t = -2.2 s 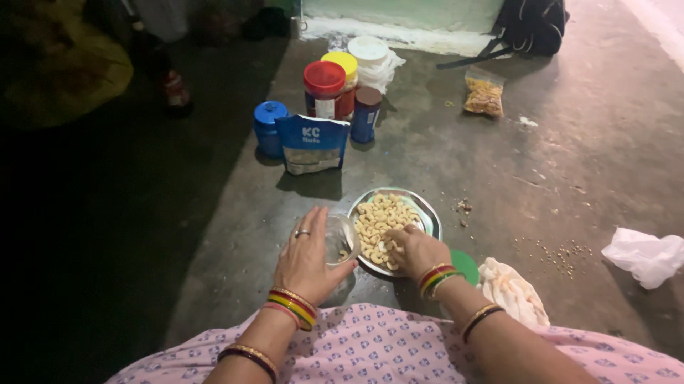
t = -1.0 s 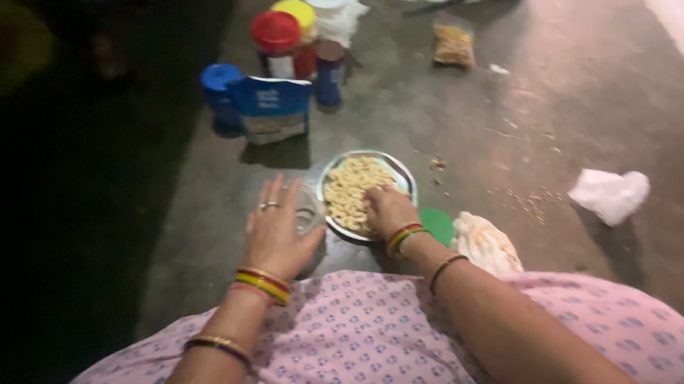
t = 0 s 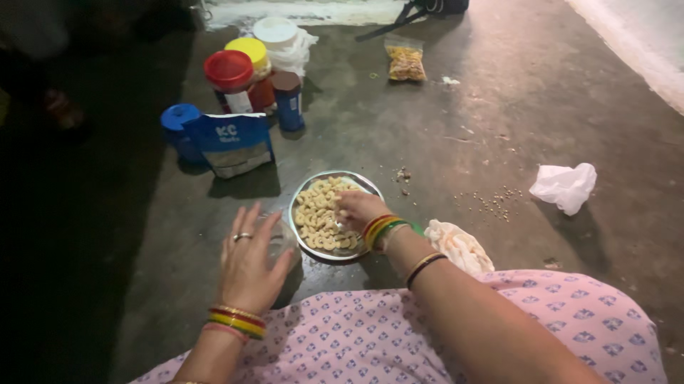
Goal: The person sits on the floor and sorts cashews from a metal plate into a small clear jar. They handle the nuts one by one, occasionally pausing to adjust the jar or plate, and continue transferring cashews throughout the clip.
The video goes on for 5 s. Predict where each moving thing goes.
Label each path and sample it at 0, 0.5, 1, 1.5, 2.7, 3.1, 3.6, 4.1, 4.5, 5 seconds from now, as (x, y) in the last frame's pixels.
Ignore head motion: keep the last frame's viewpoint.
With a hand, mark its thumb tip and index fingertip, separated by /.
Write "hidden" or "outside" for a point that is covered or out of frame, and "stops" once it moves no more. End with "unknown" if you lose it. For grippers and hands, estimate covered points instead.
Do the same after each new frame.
handful of cashews: (344, 213) (366, 210) (353, 223) (345, 232) (286, 230) (285, 237) (282, 229) (288, 234) (289, 244) (299, 234)
left hand: (288, 253)/(275, 214) (289, 249)/(281, 224) (316, 233)/(324, 226) (307, 232)/(316, 224) (277, 218)/(292, 210) (274, 215)/(293, 208) (271, 211)/(291, 206) (267, 214)/(287, 207) (271, 217)/(293, 212) (275, 222)/(293, 215)
right hand: (340, 201)/(336, 197) (357, 186)/(354, 193) (354, 223)/(343, 203) (341, 211)/(331, 210) (278, 246)/(277, 209) (277, 246)/(284, 224) (280, 237)/(275, 230) (281, 235)/(278, 219) (278, 258)/(284, 236) (285, 234)/(292, 221)

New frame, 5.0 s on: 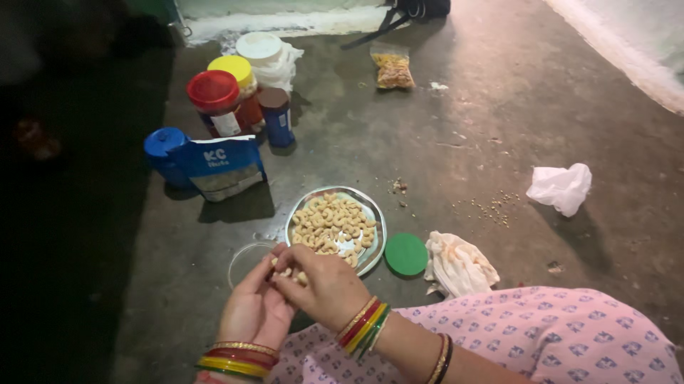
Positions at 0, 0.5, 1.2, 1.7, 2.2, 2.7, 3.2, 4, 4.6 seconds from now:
small clear plastic jar: (253, 269) (253, 269) (267, 283) (239, 285) stops
handful of cashews: (290, 273) (292, 256) (243, 277) (259, 284) (255, 278) (257, 276) (260, 274) (264, 264) (277, 261)
left hand: (263, 260)/(282, 249) (265, 262)/(279, 248) (234, 256)/(241, 241) (258, 260)/(264, 248) (254, 255)/(253, 246) (269, 257)/(266, 240) (261, 252)/(259, 238) (258, 250)/(261, 237) (268, 258)/(265, 237)
right hand: (274, 279)/(281, 262) (305, 238)/(293, 249) (288, 311)/(270, 291) (304, 261)/(294, 252) (293, 320)/(294, 306) (323, 261)/(325, 276) (308, 256)/(294, 266) (291, 294)/(282, 288) (293, 282)/(279, 261)

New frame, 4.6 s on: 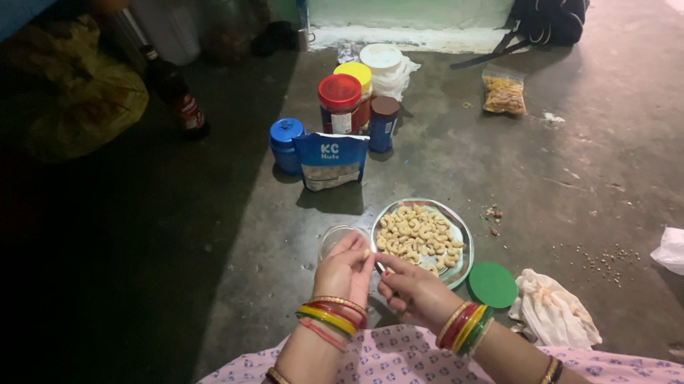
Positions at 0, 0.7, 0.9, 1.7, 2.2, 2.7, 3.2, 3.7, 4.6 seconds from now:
handful of cashews: (369, 255) (402, 264) (407, 262) (388, 269) (398, 265) (408, 275) (398, 268) (416, 275) (388, 259)
left hand: (361, 251)/(357, 232) (376, 256)/(384, 238) (357, 250)/(362, 232) (363, 243)/(371, 236) (371, 249)/(378, 249) (354, 241)/(359, 233) (389, 261)/(391, 254) (360, 237)/(356, 237) (379, 254)/(377, 248)
right hand: (385, 277)/(371, 255) (387, 263)/(382, 258) (403, 246)/(393, 258) (391, 263)/(382, 256) (401, 258)/(390, 248) (402, 259)/(383, 248) (395, 258)/(391, 269) (409, 248)/(393, 247) (394, 259)/(386, 254)

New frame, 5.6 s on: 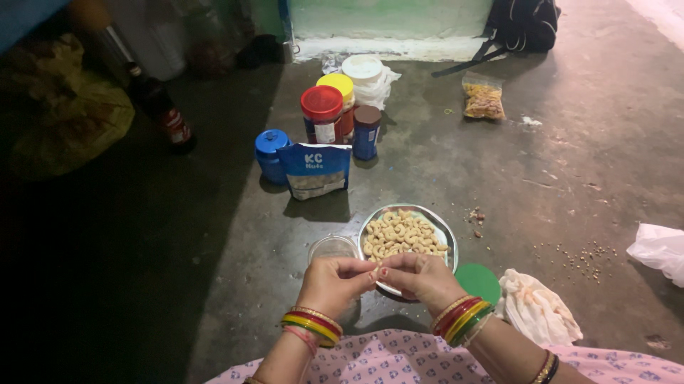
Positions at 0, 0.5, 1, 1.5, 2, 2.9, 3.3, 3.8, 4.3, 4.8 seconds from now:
handful of cashews: (377, 271) (377, 266) (378, 265) (379, 271) (383, 268) (374, 259) (378, 278) (409, 259) (393, 248) (358, 235)
left hand: (377, 274)/(377, 269) (370, 271)/(373, 269) (368, 261)/(372, 259) (376, 269)/(375, 267) (378, 272)/(377, 265) (361, 256)/(369, 250) (366, 261)/(383, 263) (345, 249)/(352, 239) (350, 271)/(352, 242) (359, 241)/(358, 229)
right hand: (383, 272)/(380, 271) (382, 278)/(379, 267) (381, 269)/(377, 261) (382, 277)/(384, 269) (387, 267)/(384, 266) (394, 254)/(379, 249) (387, 263)/(376, 258) (414, 258)/(398, 235) (403, 251)/(392, 239) (411, 236)/(399, 225)

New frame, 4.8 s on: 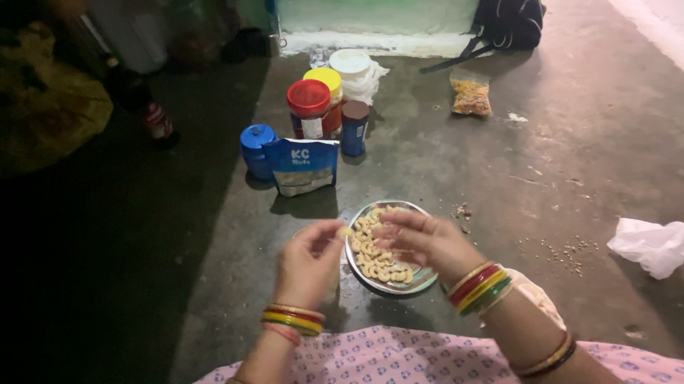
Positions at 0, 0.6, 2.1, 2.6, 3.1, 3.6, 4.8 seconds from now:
handful of cashews: hidden hidden (416, 254) (415, 249) (411, 242) (417, 265) (408, 284)
left hand: (344, 238)/(343, 225) (346, 244)/(349, 254) (363, 263)/(366, 255) (369, 265)/(370, 257) (368, 267)/(369, 258) (382, 273)/(381, 259) (370, 269)/(378, 259)
right hand: (397, 232)/(384, 221) (427, 218)/(423, 208) (404, 230)/(403, 238) (415, 222)/(403, 226) (410, 225)/(400, 222) (417, 241)/(394, 234) (405, 257)/(386, 258)

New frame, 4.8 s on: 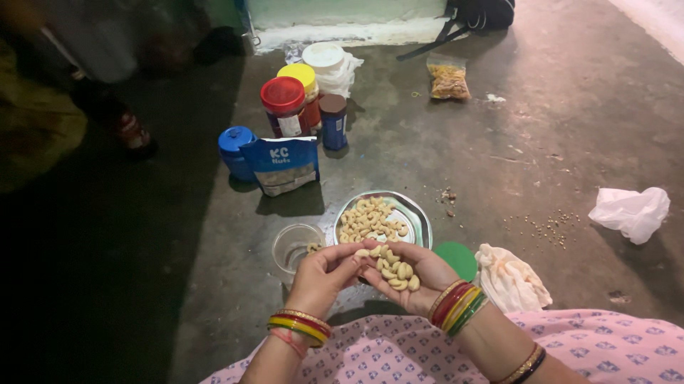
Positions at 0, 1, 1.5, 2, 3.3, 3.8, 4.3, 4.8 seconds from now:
handful of cashews: (395, 270) (391, 270) (389, 279) (387, 280) (392, 271) (389, 278) (392, 285) (395, 278)
left hand: (357, 258)/(365, 248) (335, 244)/(333, 226) (365, 268)/(366, 254) (360, 267)/(358, 257) (291, 224)/(297, 230) (343, 249)/(338, 235) (363, 266)/(360, 258) (323, 230)/(323, 229)
right hand: (391, 243)/(372, 246) (389, 247)/(364, 245) (383, 254)/(369, 259) (381, 254)/(365, 257) (381, 247)/(366, 251) (374, 250)/(365, 261) (373, 253)/(366, 267) (377, 252)/(359, 252)

